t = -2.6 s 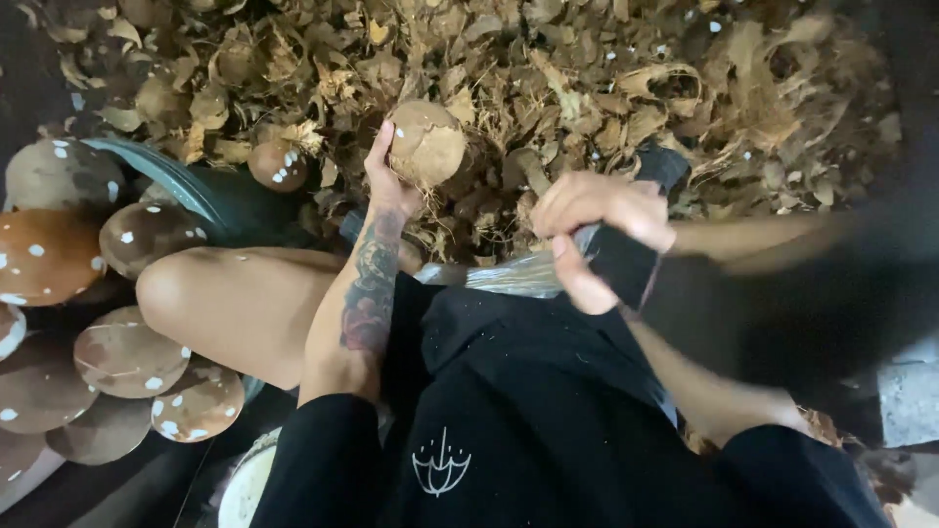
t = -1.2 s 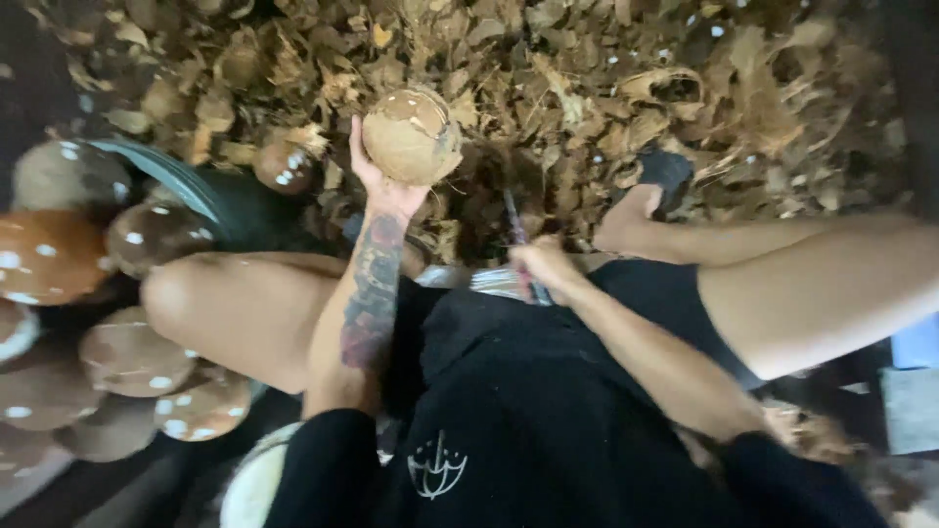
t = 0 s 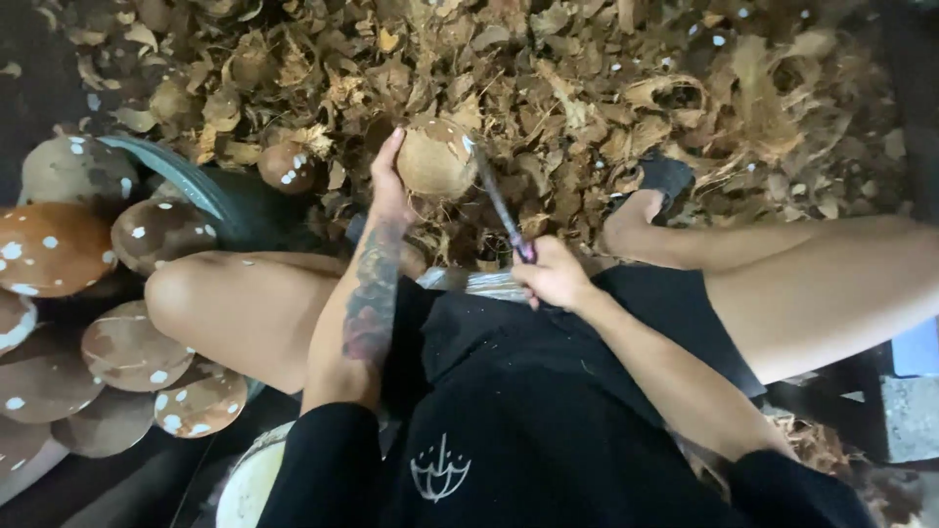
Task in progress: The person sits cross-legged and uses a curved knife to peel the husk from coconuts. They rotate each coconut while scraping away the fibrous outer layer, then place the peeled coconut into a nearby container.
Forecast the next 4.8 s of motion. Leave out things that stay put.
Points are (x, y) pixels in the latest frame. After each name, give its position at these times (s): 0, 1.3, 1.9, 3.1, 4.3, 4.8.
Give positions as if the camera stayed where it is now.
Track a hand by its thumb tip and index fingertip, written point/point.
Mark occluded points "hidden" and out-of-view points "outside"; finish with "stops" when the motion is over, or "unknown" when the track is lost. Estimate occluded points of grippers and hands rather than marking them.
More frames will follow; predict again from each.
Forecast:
smooth brown coconut with white spots: (436, 160) (433, 138) (434, 157) (429, 133) (437, 142) (434, 143)
curved knife: (502, 210) (474, 203) (500, 194) (775, 359) (486, 192) (489, 189)
left hand: (401, 121)/(413, 121) (387, 114)/(418, 103) (418, 124)/(436, 125) (403, 113)/(409, 106) (402, 114)/(441, 114) (393, 114)/(422, 118)
right hand: (513, 268)/(524, 281) (504, 273)/(517, 279) (521, 259)/(531, 265) (550, 275)/(559, 275) (510, 256)/(514, 250) (512, 252)/(521, 258)

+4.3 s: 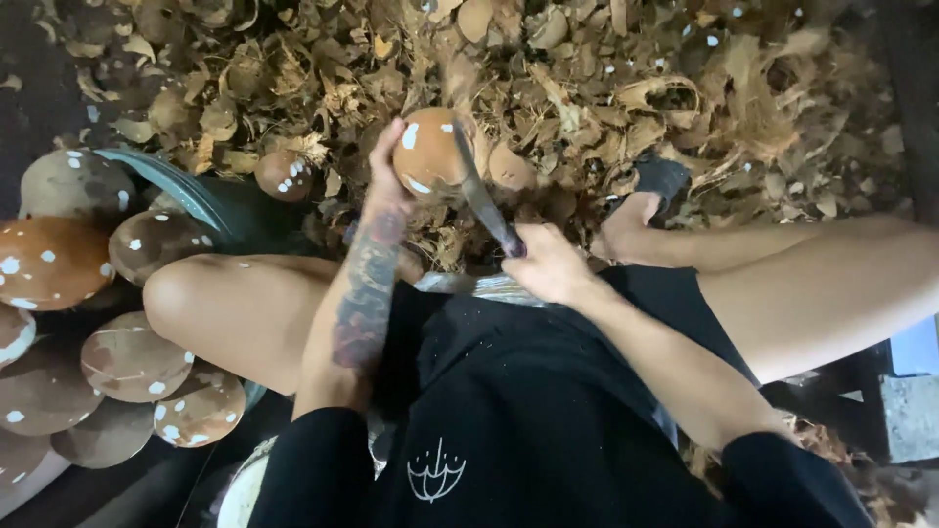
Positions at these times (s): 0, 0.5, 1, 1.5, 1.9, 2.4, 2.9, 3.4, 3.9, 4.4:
smooth brown coconut with white spots: (433, 151) (429, 152) (428, 157) (434, 168) (428, 167) (426, 186) (434, 183) (428, 169) (431, 160) (436, 158)
curved knife: (481, 201) (485, 197) (536, 261) (647, 340) (531, 182) (514, 213) (484, 222) (588, 131) (509, 177) (485, 208)
left hand: (397, 125)/(436, 123) (388, 125)/(417, 127) (389, 137)/(411, 135) (407, 130)/(432, 139) (396, 135)/(424, 136) (393, 142)/(419, 140) (417, 144)/(436, 146) (395, 143)/(421, 139) (385, 135)/(428, 131) (397, 134)/(426, 130)
right hand: (506, 264)/(510, 258) (509, 260)/(518, 265) (507, 250)/(511, 250) (510, 242)/(514, 246) (526, 234)/(530, 243) (524, 262)/(530, 267) (514, 268)/(524, 276) (496, 237)/(512, 243) (512, 253)/(526, 270) (507, 268)/(514, 272)

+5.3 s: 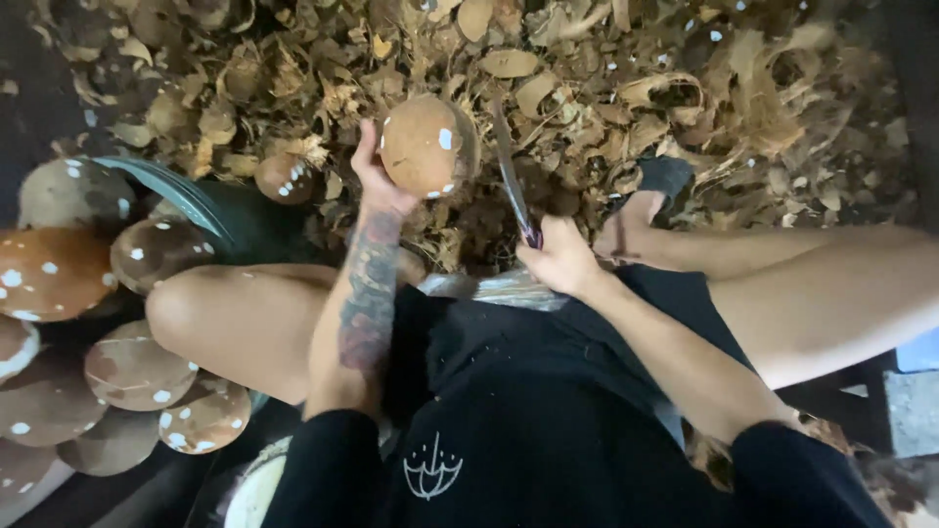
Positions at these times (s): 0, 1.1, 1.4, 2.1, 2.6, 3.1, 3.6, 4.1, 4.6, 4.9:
curved knife: (512, 183) (537, 220) (709, 358) (724, 319) (519, 235) (726, 261) (492, 195) (507, 188) (512, 190) (478, 207)
left hand: (371, 116)/(410, 106) (382, 119)/(414, 111) (394, 109)/(425, 115) (354, 130)/(404, 111) (387, 136)/(413, 124) (362, 130)/(419, 115) (384, 136)/(419, 131) (373, 124)/(422, 119) (378, 130)/(415, 124) (381, 137)/(417, 136)
right hand: (517, 243)/(526, 252) (528, 262)/(530, 265) (521, 255)/(538, 270) (532, 288)/(537, 293) (508, 272)/(514, 275) (541, 276)/(544, 268) (499, 262)/(511, 268) (512, 250)/(519, 255) (512, 252)/(519, 259) (497, 255)/(507, 253)

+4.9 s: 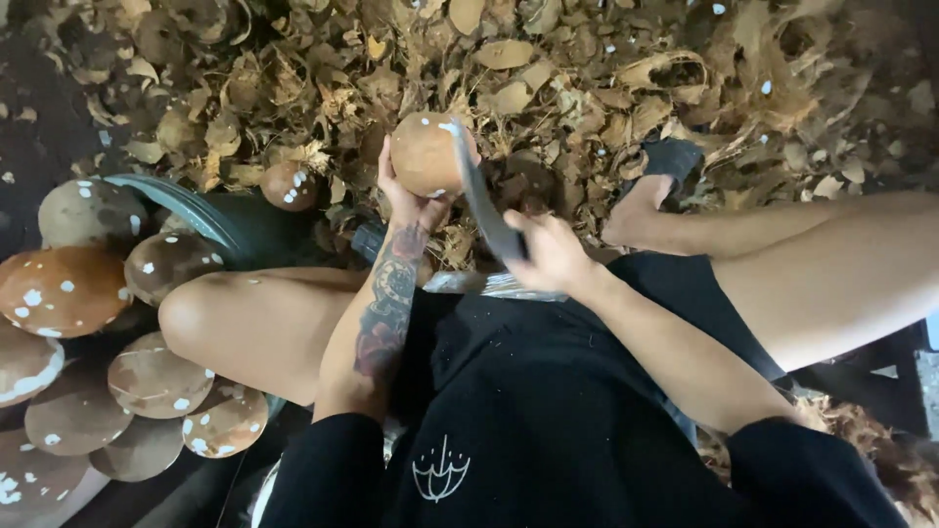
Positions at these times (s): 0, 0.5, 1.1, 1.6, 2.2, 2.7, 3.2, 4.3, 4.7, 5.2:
smooth brown coconut with white spots: (430, 154) (450, 172) (449, 174) (359, 152) stops
curved knife: (483, 208) (507, 231) (484, 181) (527, 96) (543, 87) (557, 140) stops
rough fibrous coconut: hidden hidden hidden hidden hidden outside outside (472, 134) (505, 105) (510, 98)
tuft of husk fibre: hidden hidden hidden hidden hidden hidden hidden (466, 83) (506, 12) outside
left hand: (385, 145)/(421, 140) (410, 141)/(446, 142) (417, 144)/(442, 145) (352, 125)/(332, 145) (378, 137)/(350, 116) (370, 170)/(354, 141) (384, 173)/(367, 140) (486, 156)/(469, 72) (532, 138)/(493, 44) (526, 134)/(492, 29)
right hand: (508, 254)/(518, 251) (523, 259)/(524, 241) (513, 225)/(522, 208) (540, 147)/(554, 114) (532, 125)/(543, 129) outside outside (469, 78)/(472, 62) outside outside

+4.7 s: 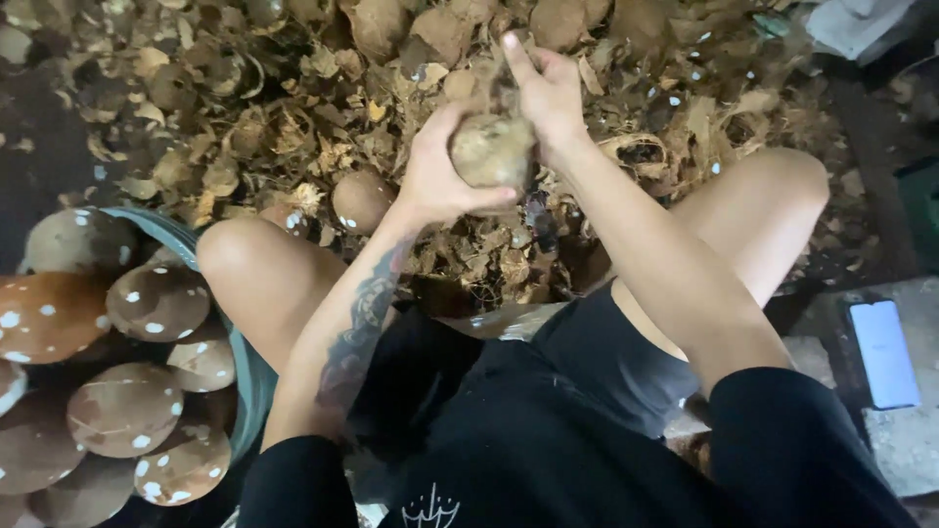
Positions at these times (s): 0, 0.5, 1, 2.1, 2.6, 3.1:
rough fibrous coconut: (490, 158) (495, 153) (498, 152) (434, 168) (436, 152) (469, 102)
tuft of husk fibre: (494, 84) (493, 54) (509, 40) (722, 90) (693, 118) hidden
left hand: (513, 188)/(482, 108) (508, 184)/(482, 95) (516, 170)/(495, 111) (430, 165)/(390, 133) (426, 135)/(412, 129) (444, 104)/(454, 84)
right hand: (502, 35)/(495, 67) (508, 45)/(513, 70) (529, 29)/(525, 42) (732, 101)/(747, 75) (660, 154)/(686, 131) (502, 144)/(480, 94)

